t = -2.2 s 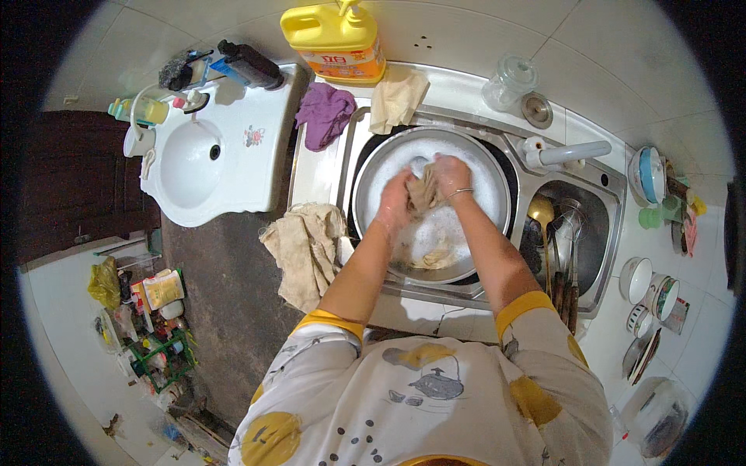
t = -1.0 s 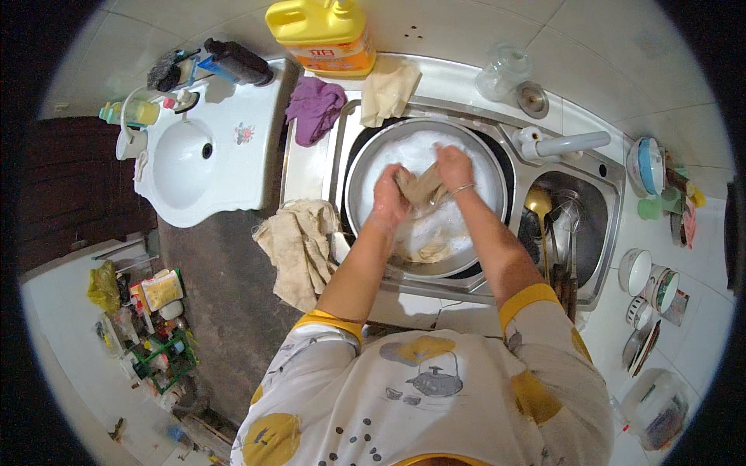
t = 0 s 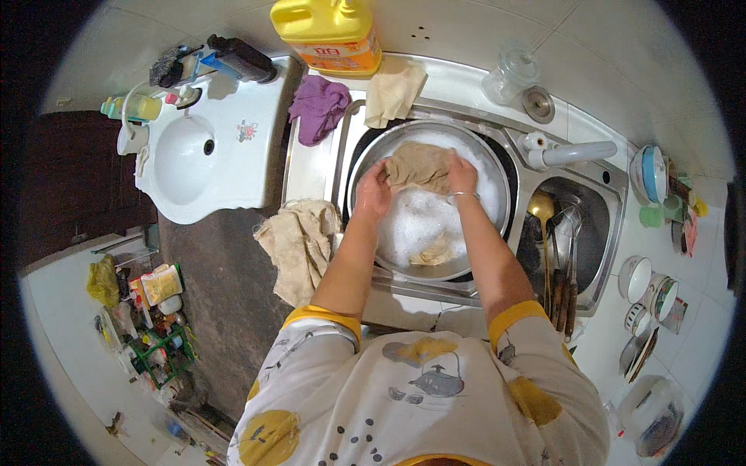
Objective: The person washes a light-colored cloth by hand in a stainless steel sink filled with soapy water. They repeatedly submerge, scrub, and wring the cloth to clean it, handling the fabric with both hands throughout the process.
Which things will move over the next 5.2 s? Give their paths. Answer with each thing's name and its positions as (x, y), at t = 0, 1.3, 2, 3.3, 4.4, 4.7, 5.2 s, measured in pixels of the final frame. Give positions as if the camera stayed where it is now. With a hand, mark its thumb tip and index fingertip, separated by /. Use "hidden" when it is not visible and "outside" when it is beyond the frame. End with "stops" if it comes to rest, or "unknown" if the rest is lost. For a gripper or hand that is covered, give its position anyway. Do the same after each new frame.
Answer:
small beige cloth: (418, 167) (415, 180) (421, 200) (425, 181) (407, 176) (405, 185) (419, 164)
left hand: (379, 162)/(392, 159) (399, 167)/(404, 173) (395, 173)/(408, 178) (381, 167)/(381, 169) (394, 178)/(392, 170) (402, 164)/(409, 169) (384, 166)/(390, 162)
right hand: (446, 153)/(442, 160) (441, 172)/(438, 162) (419, 168)/(425, 172) (463, 159)/(468, 142) (438, 179)/(440, 171) (412, 187)/(414, 181) (450, 159)/(451, 165)

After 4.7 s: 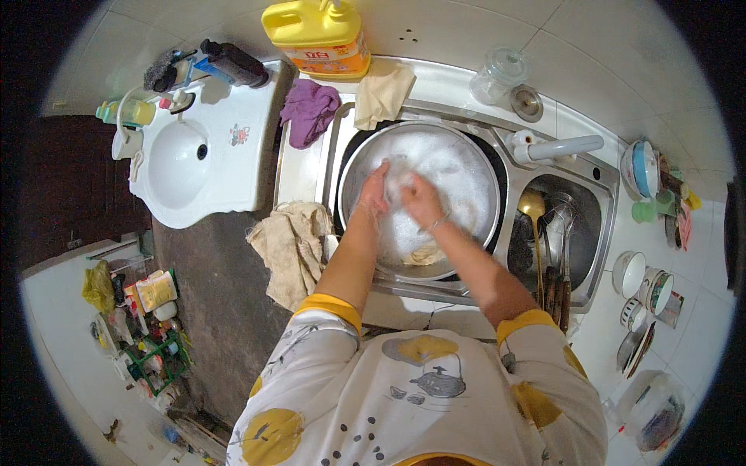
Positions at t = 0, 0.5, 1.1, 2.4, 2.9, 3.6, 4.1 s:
small beige cloth: (396, 186) (410, 165) (399, 176) (399, 188) (416, 176) (404, 173) (407, 185)
left hand: (393, 166)/(400, 170) (375, 168)/(381, 164) (395, 177)/(404, 174) (389, 174)/(404, 174) (388, 184)/(384, 181) (374, 168)/(381, 164) (387, 171)/(383, 164)
right hand: (403, 188)/(405, 182) (440, 159)/(442, 166) (385, 189)/(390, 185) (393, 196)/(399, 196) (437, 177)/(438, 170) (438, 161)/(444, 153) (433, 182)/(433, 176)

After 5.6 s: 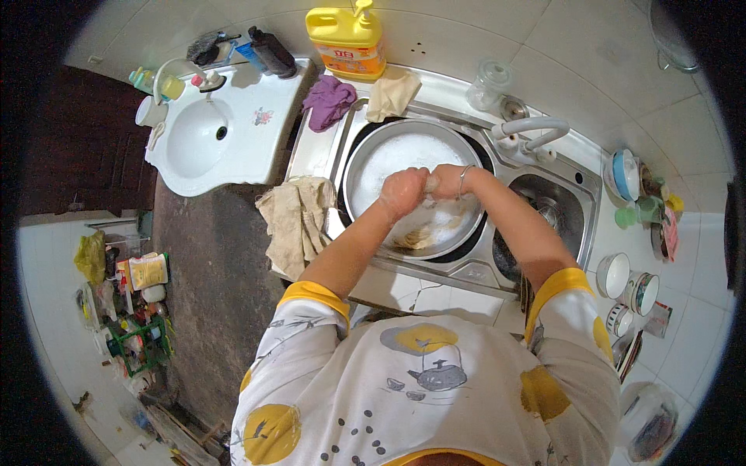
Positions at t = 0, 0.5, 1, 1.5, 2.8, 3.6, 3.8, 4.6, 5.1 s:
small beige cloth: (430, 184) (417, 184) (426, 189) (419, 177) (418, 88) stops
large tan cloth: hidden hidden hidden hidden (422, 190) (411, 164) (412, 169) (397, 177) (406, 178)
left hand: (421, 193)/(420, 181) (420, 199)/(422, 192) (422, 198)/(419, 185) (409, 179)/(411, 157) (367, 208)/(367, 198) (363, 145)/(367, 150) (391, 162)/(379, 157) (392, 164)/(404, 168) (395, 188)/(392, 173)
right hand: (435, 198)/(436, 192) (433, 196)/(408, 166) (431, 198)/(437, 193) (425, 187)/(415, 172) (475, 171)/(476, 176) (466, 146)/(472, 147) (438, 169)/(442, 150) (391, 189)/(400, 187) (434, 192)/(434, 176)

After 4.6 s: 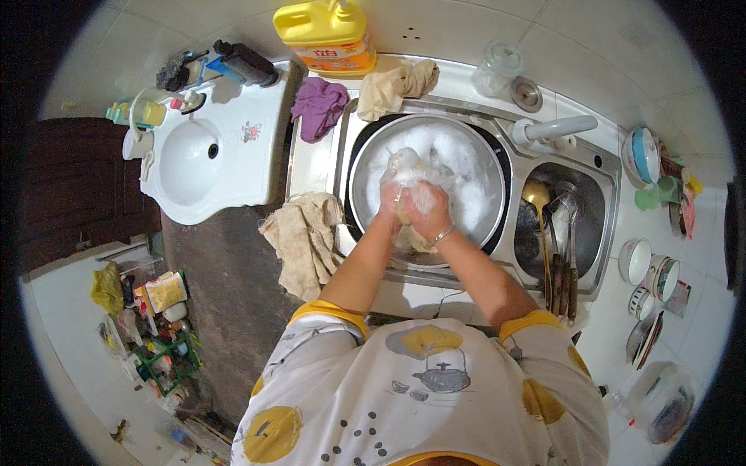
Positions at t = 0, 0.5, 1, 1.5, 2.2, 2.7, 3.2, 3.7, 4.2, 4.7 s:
large tan cloth: (407, 181) (417, 175) (410, 176) (418, 182) (431, 187) (413, 178) (410, 190) (428, 202) (417, 180) (421, 188)
left hand: (400, 166)/(413, 168) (406, 188)/(400, 172) (399, 169)/(414, 163) (413, 187)/(406, 178) (422, 171)/(428, 175) (397, 163)/(404, 160) (408, 164)/(421, 168) (420, 172)/(433, 178) (402, 164)/(406, 165) (414, 163)/(420, 164)
right hand: (403, 197)/(412, 192) (447, 187)/(446, 170) (401, 196)/(408, 185) (429, 182)/(443, 164) (436, 155)/(455, 139) (426, 174)/(430, 163) (401, 185)/(406, 177) (428, 148)/(433, 158) (442, 168)/(443, 157) (419, 165)/(430, 174)

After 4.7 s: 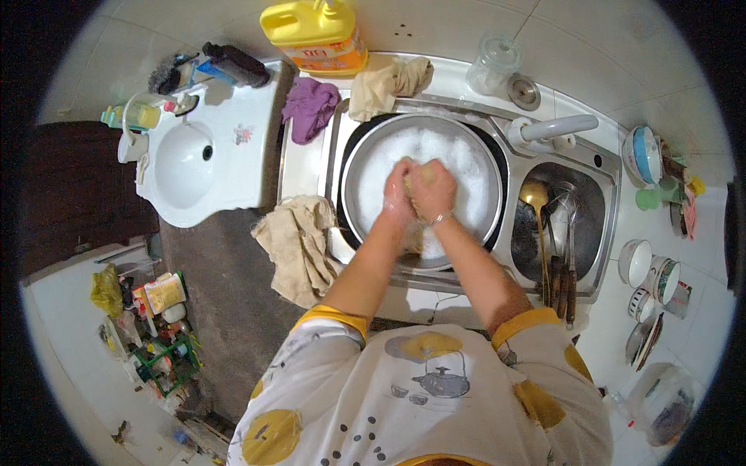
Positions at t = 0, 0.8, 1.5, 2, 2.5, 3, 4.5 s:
large tan cloth: (414, 189) (425, 199) (409, 204) (412, 175) (423, 184) stops
left hand: (406, 163)/(413, 164) (406, 192)/(394, 190) (398, 169)/(409, 170) (397, 175)/(400, 182) (408, 195)/(422, 178) (375, 162)/(376, 159) (390, 155)/(397, 158)
right hand: (411, 166)/(422, 175) (448, 174)/(454, 171) (383, 204)/(393, 202) (422, 186)/(430, 183) (450, 147)/(427, 135) (457, 152)/(459, 147) (437, 154)/(436, 151)

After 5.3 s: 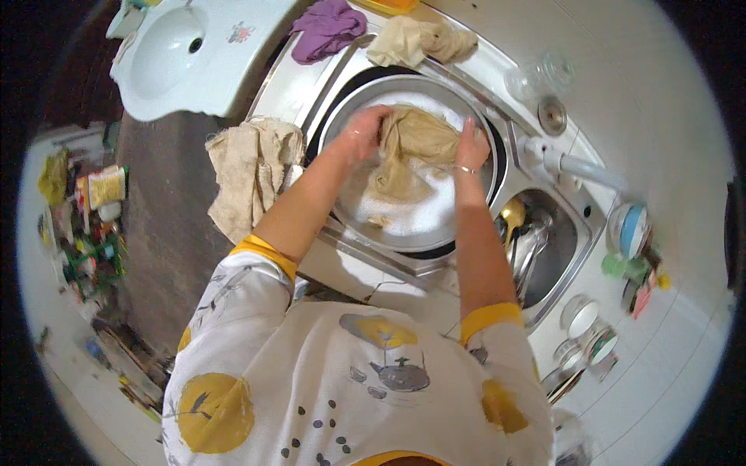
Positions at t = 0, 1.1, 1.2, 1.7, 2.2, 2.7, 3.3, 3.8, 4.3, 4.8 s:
large tan cloth: (411, 148) (404, 185) (411, 158) (385, 163) (380, 177) (395, 165) (389, 181) (398, 169) (393, 185) (394, 165)
left hand: (394, 107)/(408, 117) (409, 144)/(422, 157) (400, 124)/(407, 137) (402, 114)/(409, 121) (400, 136)/(408, 151) (383, 122)/(382, 125) (393, 121)/(406, 133) (388, 130)/(387, 129) (400, 118)/(414, 133) (388, 116)/(395, 133)
right hand: (458, 121)/(460, 133) (409, 149)/(418, 158) (444, 125)/(445, 138) (397, 140)/(401, 138) (385, 149)/(387, 158) (424, 138)/(428, 136) (378, 136)/(384, 148) (425, 141)/(429, 137) (404, 132)/(407, 140) (367, 150)/(372, 150)

